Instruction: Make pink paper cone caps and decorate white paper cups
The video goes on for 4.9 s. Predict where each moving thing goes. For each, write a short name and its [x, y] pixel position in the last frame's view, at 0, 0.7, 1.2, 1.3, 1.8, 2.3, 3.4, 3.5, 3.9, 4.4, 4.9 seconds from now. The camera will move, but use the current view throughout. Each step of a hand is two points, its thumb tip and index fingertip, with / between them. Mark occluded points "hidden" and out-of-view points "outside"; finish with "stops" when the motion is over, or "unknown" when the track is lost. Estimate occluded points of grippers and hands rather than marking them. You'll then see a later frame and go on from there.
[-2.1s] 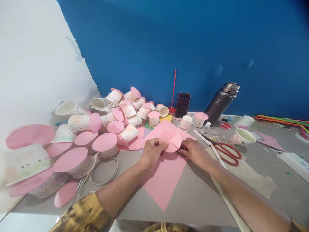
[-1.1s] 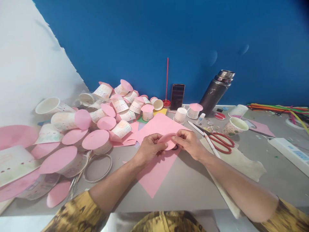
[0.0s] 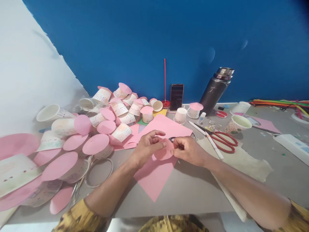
pink paper circle (cone cap): [164, 150] [162, 148] [165, 155] [163, 153] [162, 147] [166, 149] [163, 143] [161, 142] [161, 141] [162, 145] [162, 148]
white glue stick: [202, 118] [202, 118] [202, 118] [202, 118] [202, 118] [202, 118] [203, 114] [199, 117] [173, 142] [174, 144] [173, 145]
left hand: [167, 144]/[165, 136] [165, 143]/[162, 138] [165, 150]/[166, 152] [165, 149]/[164, 151] [165, 142]/[159, 147] [169, 145]/[169, 145] [164, 139]/[159, 144] [161, 139]/[157, 145] [161, 137]/[157, 144] [163, 138]/[159, 147] [165, 140]/[165, 145]
right hand: [173, 152]/[180, 153] [166, 148]/[174, 153] [171, 152]/[180, 154] [170, 153]/[177, 155] [186, 132]/[190, 137] [175, 146]/[178, 149] [200, 118]/[202, 118] [194, 122]/[195, 119] [176, 148]/[175, 148] [178, 147]/[173, 145] [178, 147]/[172, 145]

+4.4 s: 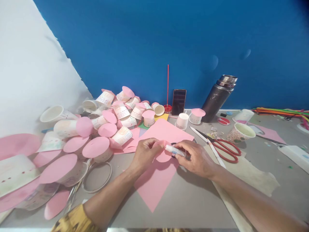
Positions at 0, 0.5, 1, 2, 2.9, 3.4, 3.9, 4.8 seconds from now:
pink paper circle (cone cap): [163, 151] [163, 155] [165, 158] [165, 158] [166, 155] [168, 157] [168, 157] [171, 153]
white glue stick: [175, 151] [174, 152] [174, 154] [175, 154] [192, 135] [188, 152] [187, 154] [195, 152]
left hand: [164, 144]/[160, 153] [166, 146]/[166, 152] [167, 150]/[169, 154] [165, 150]/[168, 152] [166, 148]/[159, 156] [167, 151]/[167, 155] [165, 152]/[167, 156] [165, 139]/[176, 147]
right hand: [179, 154]/[174, 152] [179, 154]/[173, 152] [178, 155]/[172, 151] [177, 155]/[173, 152] [191, 134]/[187, 134] [170, 153]/[173, 146] [173, 153]/[175, 155] [178, 149]/[179, 151]

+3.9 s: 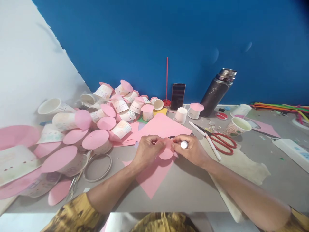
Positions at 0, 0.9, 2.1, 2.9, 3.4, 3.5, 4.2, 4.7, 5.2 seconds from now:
pink paper circle (cone cap): [166, 149] [169, 145] [163, 144] [166, 144] [168, 144] [167, 144] [161, 132] [165, 142] [166, 148]
white glue stick: [184, 145] [191, 142] [176, 138] [178, 140] [179, 138] [180, 138] [193, 127] [185, 134] [182, 137]
left hand: [163, 144]/[165, 148] [163, 131]/[174, 139] [169, 142]/[173, 137] [174, 147]/[174, 133] [177, 155]/[177, 131] [176, 157]/[177, 130] [169, 138]/[171, 138] [167, 136]/[167, 132] [167, 140]/[163, 142]
right hand: [171, 145]/[172, 147] [176, 140]/[176, 143] [176, 141]/[173, 138] [176, 141]/[174, 137] [177, 138]/[177, 136] [177, 137]/[177, 136] [182, 132]/[185, 131] [173, 141]/[178, 143] [173, 145]/[176, 147]

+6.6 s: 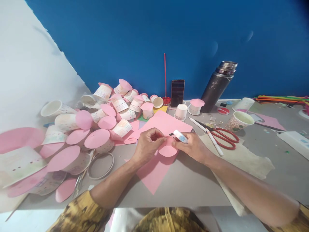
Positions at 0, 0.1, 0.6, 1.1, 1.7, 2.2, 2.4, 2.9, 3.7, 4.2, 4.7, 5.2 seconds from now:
pink paper circle (cone cap): [168, 147] [167, 147] [169, 150] [169, 150] [170, 150] [170, 150] [169, 151] [153, 129] [162, 137] [152, 130] [150, 129] [164, 136]
white glue stick: [180, 137] [180, 137] [181, 136] [181, 136] [182, 137] [181, 138] [179, 142] [187, 130] [205, 116] stops
left hand: [166, 138]/[162, 140] [166, 138]/[162, 139] [170, 141]/[168, 136] [169, 141]/[164, 145] [171, 144]/[166, 150] [170, 144]/[167, 149] [168, 145]/[169, 148] [155, 125]/[153, 129] [161, 133]/[160, 135] [153, 131]/[160, 130] [151, 131]/[159, 131] [156, 136]/[165, 129]
right hand: [173, 143]/[181, 145] [173, 143]/[181, 146] [173, 141]/[177, 145] [174, 142]/[174, 144] [174, 142]/[177, 146] [172, 140]/[177, 145] [171, 142]/[174, 146] [181, 129]/[183, 132] [200, 116]/[203, 118] [198, 118]/[200, 120] [200, 121]/[205, 116] [172, 142]/[172, 145]

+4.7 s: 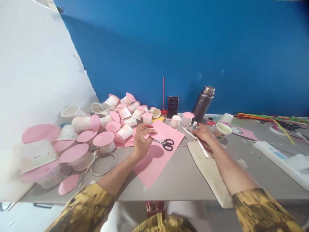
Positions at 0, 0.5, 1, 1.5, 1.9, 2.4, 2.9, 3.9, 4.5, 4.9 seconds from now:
pink paper circle (cone cap): [150, 132] [161, 138] [164, 133] [163, 135] [164, 135] [163, 136] [164, 136] [165, 136] [164, 146] [159, 139]
left hand: [150, 134]/[157, 134] [155, 138]/[162, 132] [162, 136]/[162, 139] [161, 135]/[161, 139] [161, 136]/[158, 140] [162, 136]/[160, 139] [167, 141]/[167, 141] [164, 140]/[164, 141] [164, 156]/[165, 133] [167, 142]/[164, 133]
right hand: [192, 131]/[196, 127] [167, 141]/[167, 145] [168, 141]/[169, 143] [164, 140]/[167, 145] [165, 141]/[167, 145] [165, 142]/[167, 146] [165, 143]/[165, 145] [166, 143]/[168, 145] [166, 149]/[173, 151] [168, 141]/[170, 146]

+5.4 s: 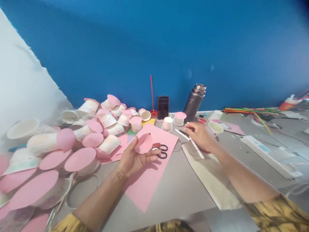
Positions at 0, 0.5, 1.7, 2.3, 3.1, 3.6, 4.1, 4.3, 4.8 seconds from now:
pink paper circle (cone cap): [144, 143] [145, 144] [149, 149] stops
white glue stick: [188, 126] [188, 125] [158, 147] [161, 146] [160, 146] [161, 148] [161, 151] [161, 153] [161, 154]
left hand: [138, 134]/[155, 140] [141, 137]/[154, 140] [143, 141]/[155, 136] [150, 147]/[156, 137] [150, 143]/[155, 144] [153, 144]/[151, 137] [154, 153]/[149, 137] [153, 155]/[149, 137] [149, 155]/[146, 136]
right hand: [186, 128]/[186, 132] [186, 129]/[187, 128] [157, 150]/[156, 149] [160, 147]/[160, 150] [159, 145]/[159, 147] [157, 149]/[161, 153] [159, 151]/[162, 154] [159, 153]/[162, 157] [159, 154]/[161, 156]

